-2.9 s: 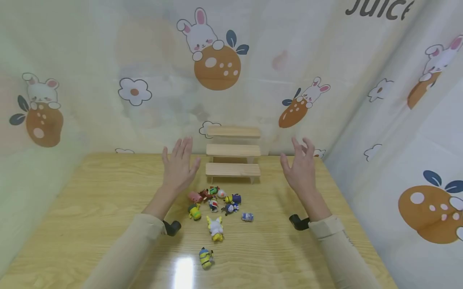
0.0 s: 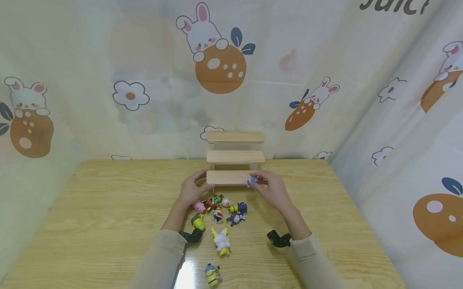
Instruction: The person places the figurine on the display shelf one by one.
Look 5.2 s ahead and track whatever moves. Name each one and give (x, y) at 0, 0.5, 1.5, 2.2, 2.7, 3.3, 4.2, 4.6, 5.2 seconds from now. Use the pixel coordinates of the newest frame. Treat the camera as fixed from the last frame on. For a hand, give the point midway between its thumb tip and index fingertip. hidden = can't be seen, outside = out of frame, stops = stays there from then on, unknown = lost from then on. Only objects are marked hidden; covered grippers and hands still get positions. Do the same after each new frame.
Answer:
small light-blue figurine: (252, 181) (231, 144) (214, 131) stops
right hand: (257, 178) (237, 144) (219, 131) (219, 131) (220, 129) (235, 165) (238, 212) (240, 216) (242, 216)

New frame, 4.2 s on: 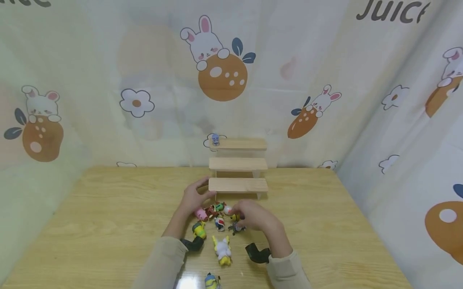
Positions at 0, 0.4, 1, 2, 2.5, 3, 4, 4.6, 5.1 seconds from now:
dark purple and white Kuromi figurine: (237, 228) (236, 226) (236, 227) (237, 226) (238, 210) (242, 195) (244, 190) stops
right hand: (240, 218) (242, 223) (244, 223) (246, 222) (244, 208) (247, 194) (250, 187) stops

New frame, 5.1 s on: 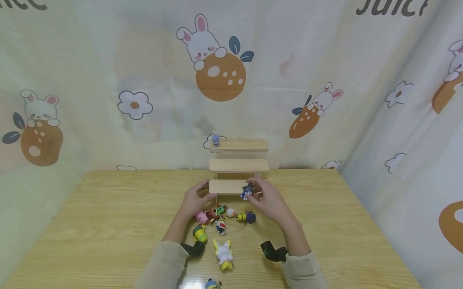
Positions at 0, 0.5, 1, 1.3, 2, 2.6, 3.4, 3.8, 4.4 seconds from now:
dark purple and white Kuromi figurine: (247, 192) (247, 191) (244, 188) (241, 185) (235, 146) (227, 139) stops
right hand: (254, 188) (254, 189) (249, 187) (246, 182) (241, 146) (233, 136) stops

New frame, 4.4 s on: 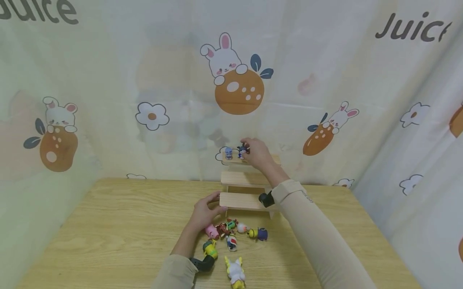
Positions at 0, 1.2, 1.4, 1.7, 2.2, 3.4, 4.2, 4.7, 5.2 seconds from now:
right hand: (249, 147) (258, 186) (255, 195) (253, 206) (249, 218) (249, 223) stops

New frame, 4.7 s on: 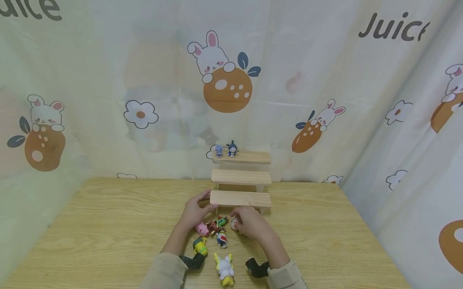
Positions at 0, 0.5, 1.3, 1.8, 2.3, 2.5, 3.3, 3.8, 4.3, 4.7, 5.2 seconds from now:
small pink and white figurine: (235, 224) (235, 223) (242, 213) (255, 181) (255, 150) (250, 149) stops
right hand: (240, 219) (240, 219) (247, 209) (257, 178) (259, 149) (255, 147) stops

